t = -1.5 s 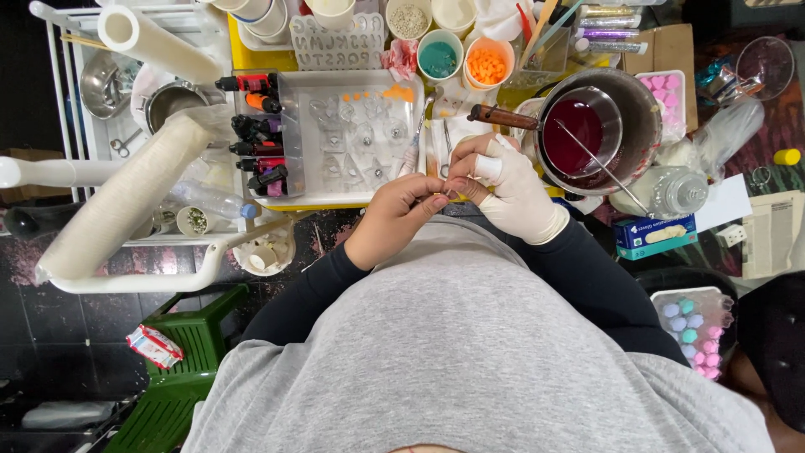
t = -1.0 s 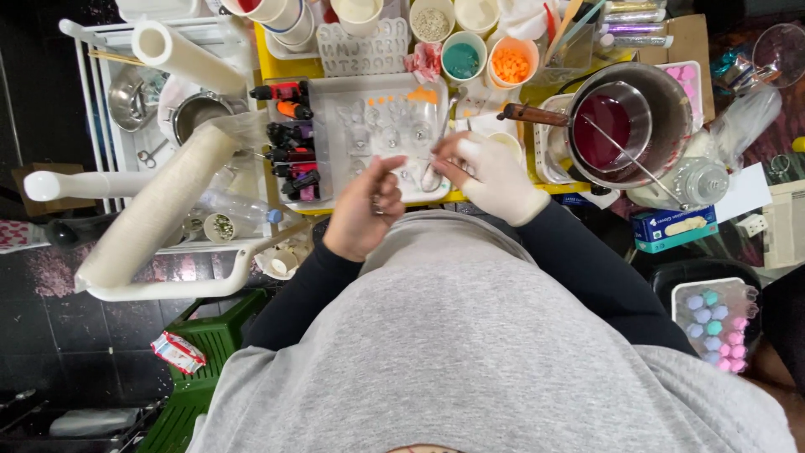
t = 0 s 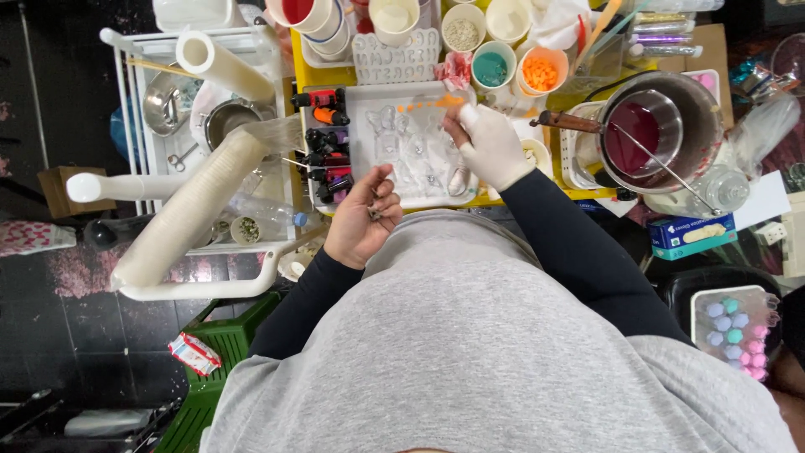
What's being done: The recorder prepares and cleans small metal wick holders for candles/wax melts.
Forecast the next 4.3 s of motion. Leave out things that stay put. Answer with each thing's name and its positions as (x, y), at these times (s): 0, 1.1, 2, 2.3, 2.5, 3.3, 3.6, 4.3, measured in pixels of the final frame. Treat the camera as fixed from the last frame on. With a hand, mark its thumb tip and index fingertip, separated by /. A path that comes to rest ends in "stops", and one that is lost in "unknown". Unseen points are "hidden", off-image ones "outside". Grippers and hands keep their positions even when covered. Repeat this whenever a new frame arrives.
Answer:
small clear plastic mold: (450, 116) (490, 187) (493, 190) (490, 193) stops
metal wick holder with wick: hidden (481, 187) (476, 198) (468, 201) stops
left hand: (372, 170)/(387, 170) (440, 182)/(479, 188) (451, 187)/(484, 190) (449, 194)/(481, 196) (448, 197)/(479, 197) (447, 197)/(476, 195) (445, 198)/(477, 194) (453, 200)/(478, 194)
right hand: (448, 123)/(454, 121) (496, 203)/(497, 188) (486, 216)/(493, 211) (487, 215)/(504, 212) (482, 212)/(505, 213) (477, 212)/(498, 209) (477, 212)/(497, 209) (479, 208)/(493, 198)

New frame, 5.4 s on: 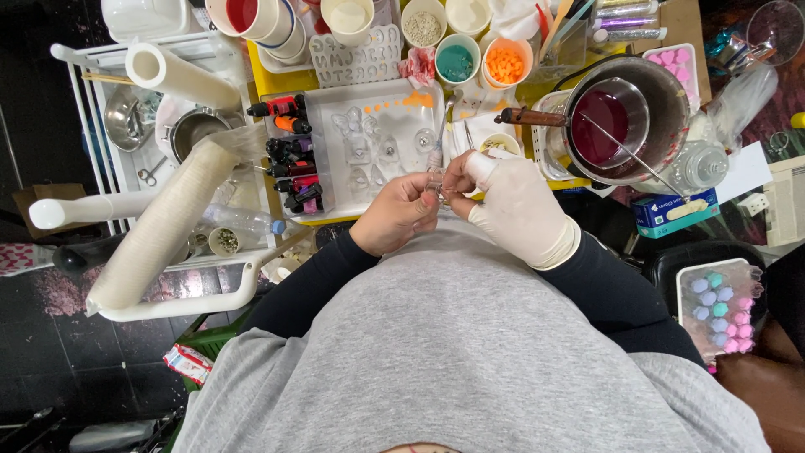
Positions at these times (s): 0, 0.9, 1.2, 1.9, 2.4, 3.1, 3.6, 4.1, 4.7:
bunch of metal wick holders: hidden hidden hidden hidden (339, 219) (364, 208) (390, 207) hidden hidden
small clear plastic mold: (435, 184) (430, 197) (432, 196) (430, 156) (410, 113) (400, 116) stops
metal wick holder with wick: hidden hidden hidden hidden hidden hidden (390, 188) (421, 184) (422, 182)
left hand: (428, 191)/(453, 190) (407, 178)/(451, 208) (408, 179)/(439, 209) (386, 173)/(440, 182) (308, 182)/(350, 166) (326, 161)/(383, 150) (362, 156)/(420, 151) (409, 177)/(430, 178) (412, 184)/(427, 176)
right hand: (452, 203)/(453, 183) (444, 208)/(443, 190) (439, 210)/(441, 189) (416, 199)/(416, 149) (404, 128)/(398, 98) (385, 189)/(380, 172) (409, 202)/(400, 187) (428, 191)/(431, 180) (425, 187)/(431, 169)

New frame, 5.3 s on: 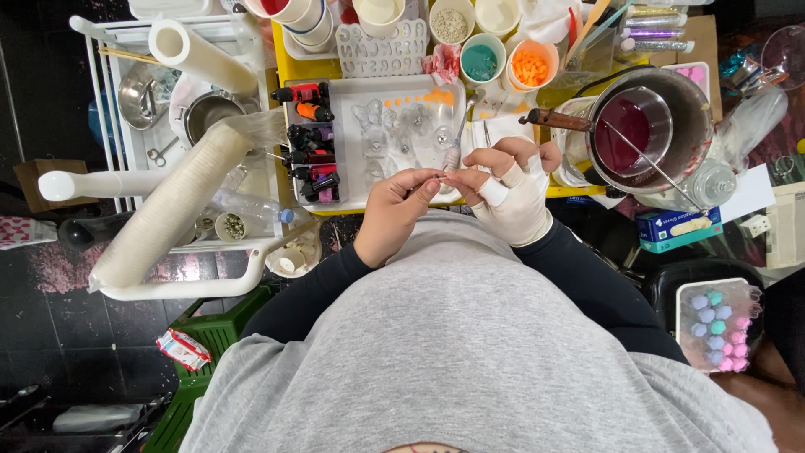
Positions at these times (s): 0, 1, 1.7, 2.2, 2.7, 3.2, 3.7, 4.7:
small clear plastic mold: (402, 162) (402, 162) (392, 176) (397, 173) (398, 176) (425, 185) (435, 195) (430, 194)
metal wick holder with wick: (441, 180) hidden hidden hidden (403, 189) (431, 195) stops
left hand: (437, 186)/(446, 178) (319, 165)/(347, 169) (319, 176)/(344, 178) (330, 174)/(355, 176) (370, 177)/(390, 181) (406, 178)/(440, 190) (418, 192)/(452, 187) (417, 192)/(447, 184)
right hand: (453, 185)/(452, 179) (412, 186)/(408, 176) (397, 186)/(392, 181) (402, 187)/(400, 181) (416, 189)/(417, 183) (445, 206)/(450, 200) (463, 206)/(449, 192) (460, 206)/(440, 188)

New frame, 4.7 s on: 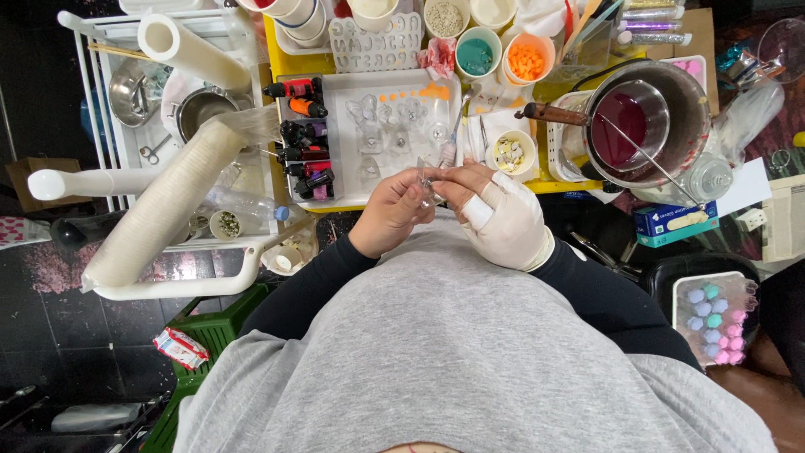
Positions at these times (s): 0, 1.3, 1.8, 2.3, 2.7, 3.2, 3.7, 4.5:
bunch of metal wick holders: hidden hidden hidden hidden hidden hidden (326, 209) (373, 197)
small clear plastic mold: (428, 189) (423, 181) (426, 176) (436, 184) (435, 188) (422, 181) (392, 172) hidden
metal wick holder with wick: (426, 187) (421, 182) (428, 184) (435, 187) (433, 185) (418, 184) (389, 172) hidden
left hand: (414, 187)/(445, 179) (432, 194)/(435, 195) (430, 190)/(433, 202) (420, 186)/(446, 200) (418, 186)/(445, 200) (408, 184)/(435, 186) (296, 170)/(334, 160) (337, 146)/(395, 136)
right hand: (458, 200)/(438, 182) (442, 199)/(437, 186) (440, 198)/(434, 183) (443, 205)/(453, 191) (442, 202)/(447, 195) (412, 217)/(424, 163) (386, 190)/(391, 160) (403, 192)/(403, 168)

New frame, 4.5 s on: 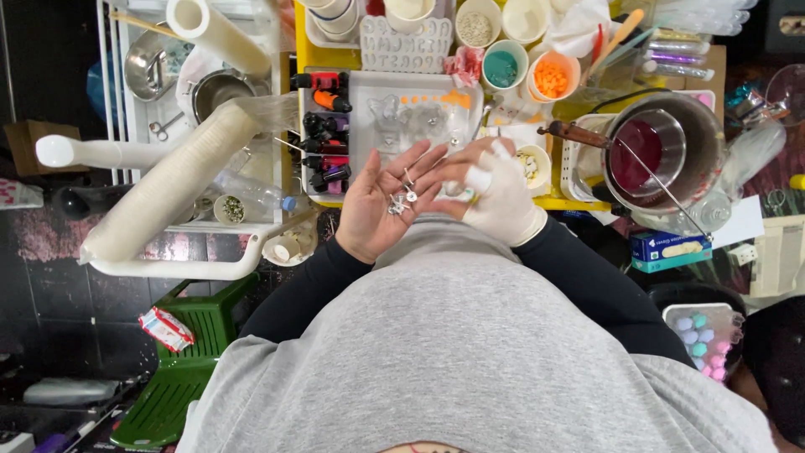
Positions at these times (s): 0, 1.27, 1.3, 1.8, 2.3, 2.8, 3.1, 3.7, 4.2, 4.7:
bunch of metal wick holders: (401, 200) (420, 204) (415, 206) (350, 197) (329, 204) (329, 202) (328, 201) (333, 201) hidden hidden
metal wick holder with wick: hidden (510, 173) (510, 173) (437, 178) hidden hidden hidden hidden hidden hidden
left hand: (372, 146)/(429, 143) (420, 163)/(446, 161) (419, 163)/(443, 162) (340, 142)/(351, 150) (317, 153)/(330, 158) (319, 151)/(334, 154) (317, 151)/(331, 154) (325, 151)/(341, 155) stops
right hand: (434, 198)/(438, 175) (512, 182)/(516, 170) (518, 183)/(518, 171) (444, 187)/(437, 175) (385, 189)/(384, 181) (380, 183)/(383, 177) (383, 177)/(385, 175) (384, 178)/(382, 170) (382, 173)/(390, 166) (389, 169)/(388, 166)

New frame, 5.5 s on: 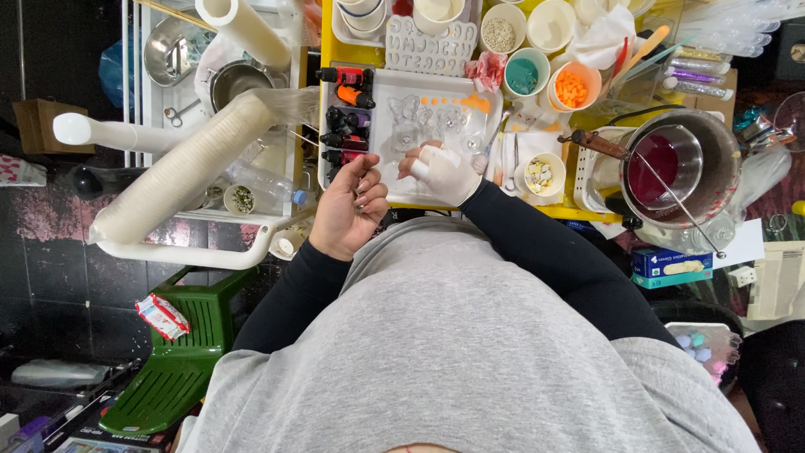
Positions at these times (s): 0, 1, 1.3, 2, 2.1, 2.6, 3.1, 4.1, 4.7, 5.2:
bunch of metal wick holders: (357, 201) (453, 203) (448, 198) hidden hidden hidden hidden hidden hidden hidden
small clear plastic mold: (405, 174) (480, 186) (483, 188) (485, 190) (483, 190) (480, 191) (481, 190) (479, 191) (477, 190) (470, 193)
left hand: (357, 158)/(372, 162) (458, 168)/(486, 183) (444, 154)/(480, 178) (454, 165)/(486, 184) (456, 165)/(484, 185) (456, 166)/(483, 185) (457, 170)/(482, 186) (459, 180)/(472, 189) (453, 174)/(473, 189) (442, 166)/(473, 190)
right hand: (412, 178)/(402, 176) (492, 200)/(485, 194) (492, 197)/(497, 187) (494, 199)/(507, 194) (488, 201)/(505, 197) (484, 200)/(502, 196) (484, 200)/(501, 198) (482, 201)/(492, 194) (478, 202)/(491, 192) (482, 207)/(494, 198)

